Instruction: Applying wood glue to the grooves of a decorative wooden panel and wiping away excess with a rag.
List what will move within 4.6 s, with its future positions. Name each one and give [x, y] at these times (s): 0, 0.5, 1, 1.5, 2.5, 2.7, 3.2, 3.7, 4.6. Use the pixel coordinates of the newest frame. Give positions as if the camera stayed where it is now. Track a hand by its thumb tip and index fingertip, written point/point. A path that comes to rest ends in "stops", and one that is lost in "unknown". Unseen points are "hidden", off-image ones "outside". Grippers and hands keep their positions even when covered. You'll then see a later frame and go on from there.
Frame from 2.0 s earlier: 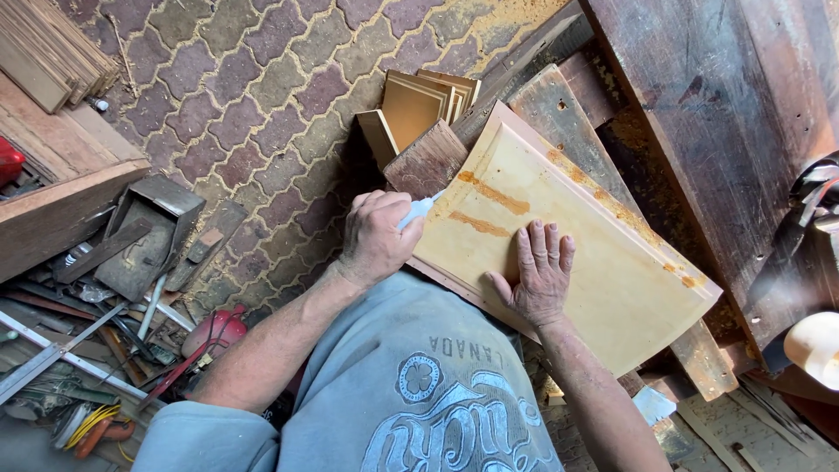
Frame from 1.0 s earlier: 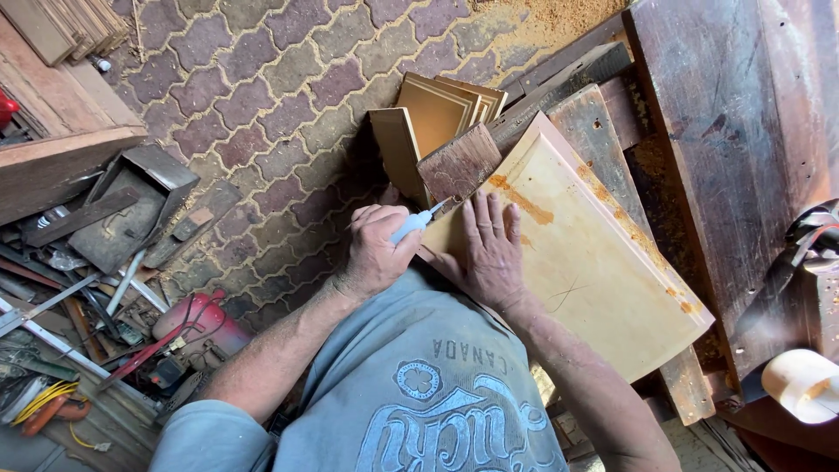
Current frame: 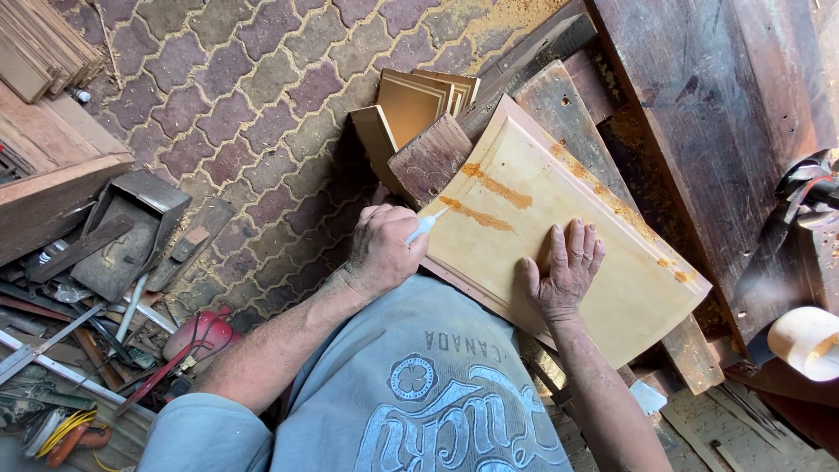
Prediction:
small white glue bottle: [421, 229] [459, 237] [515, 222] [461, 215] [506, 241] [477, 232] [395, 233] [409, 198] [498, 332]
curved pale wooden panel: [544, 232] [545, 232] [548, 234] [550, 233] [556, 233] [555, 232] [547, 217] [565, 186] [573, 247]
left hand: [422, 232]/[408, 239] [457, 243]/[447, 249] [513, 237]/[508, 236] [462, 220]/[451, 227] [503, 255]/[499, 251] [475, 241]/[465, 244] [395, 233]/[401, 227] [408, 202]/[414, 186] [503, 335]/[498, 323]
right hand: [525, 256]/[559, 225] [524, 257]/[557, 226] [522, 258]/[557, 228] [520, 256]/[551, 225] [527, 255]/[562, 226] [525, 255]/[558, 226] [520, 239]/[553, 210] [543, 211]/[586, 185] [776, 390]/[782, 378]

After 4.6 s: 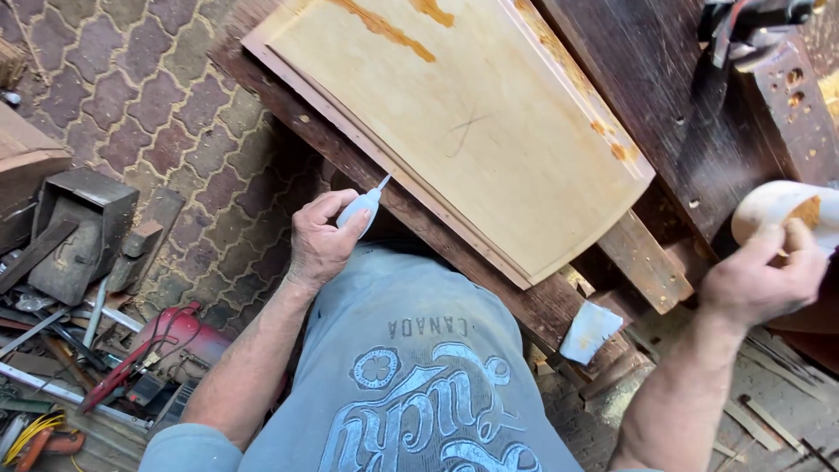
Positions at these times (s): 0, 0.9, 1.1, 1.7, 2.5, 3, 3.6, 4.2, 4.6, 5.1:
small white glue bottle: [361, 210] [404, 243] [405, 239] [407, 225] [447, 175] [441, 172] [439, 172] [404, 233] [421, 236] [412, 237]
left hand: [366, 212]/[360, 200] [411, 246]/[406, 236] [412, 244]/[406, 230] [417, 228]/[413, 214] [449, 175]/[452, 159] [442, 171]/[445, 157] [440, 172]/[442, 158] [411, 236]/[406, 222] [424, 241]/[412, 243] [417, 243]/[404, 242]

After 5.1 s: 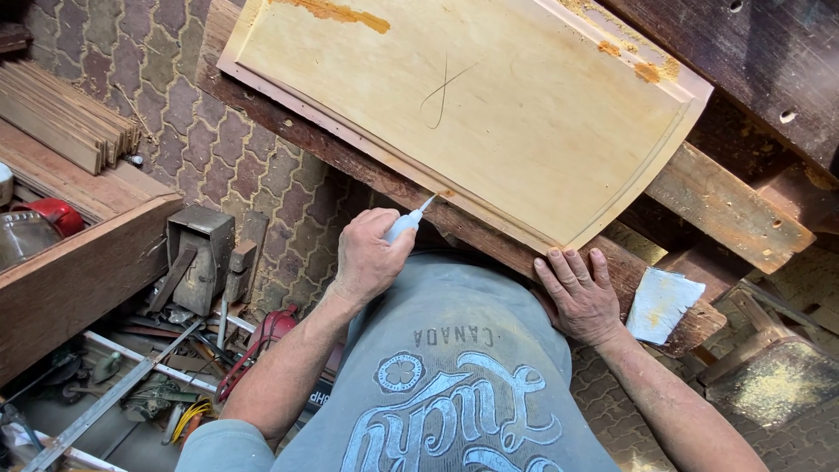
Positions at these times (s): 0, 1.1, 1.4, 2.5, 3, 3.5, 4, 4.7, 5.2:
small white glue bottle: [404, 226] [463, 245] [461, 247] [461, 257] [367, 256] [318, 256] [263, 251] [165, 92] [145, 89]
curved pale wooden panel: [458, 87] [458, 87] [458, 87] [458, 87] [458, 87] [458, 87] [458, 87] [433, 54] [421, 54]
left hand: [409, 231]/[398, 232] [465, 249]/[450, 252] [465, 252]/[450, 256] [463, 264]/[457, 253] [373, 259]/[369, 253] [322, 259]/[318, 251] [268, 252]/[265, 244] [161, 90]/[173, 86] [132, 87]/[142, 94]
right hand: [535, 289]/[537, 259] [537, 289]/[545, 265] [538, 288]/[545, 265] [602, 281]/[621, 257] unknown

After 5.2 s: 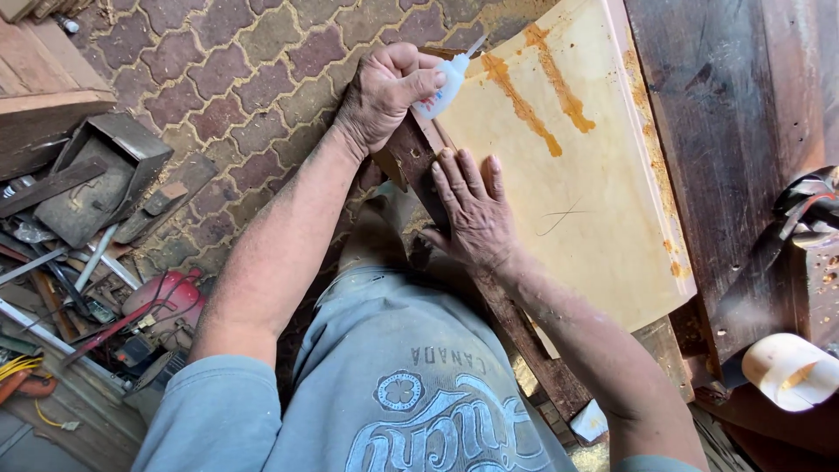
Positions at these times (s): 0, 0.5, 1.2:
right hand: [424, 237]/[442, 167] [446, 271]/[461, 210] [461, 289]/[474, 231]

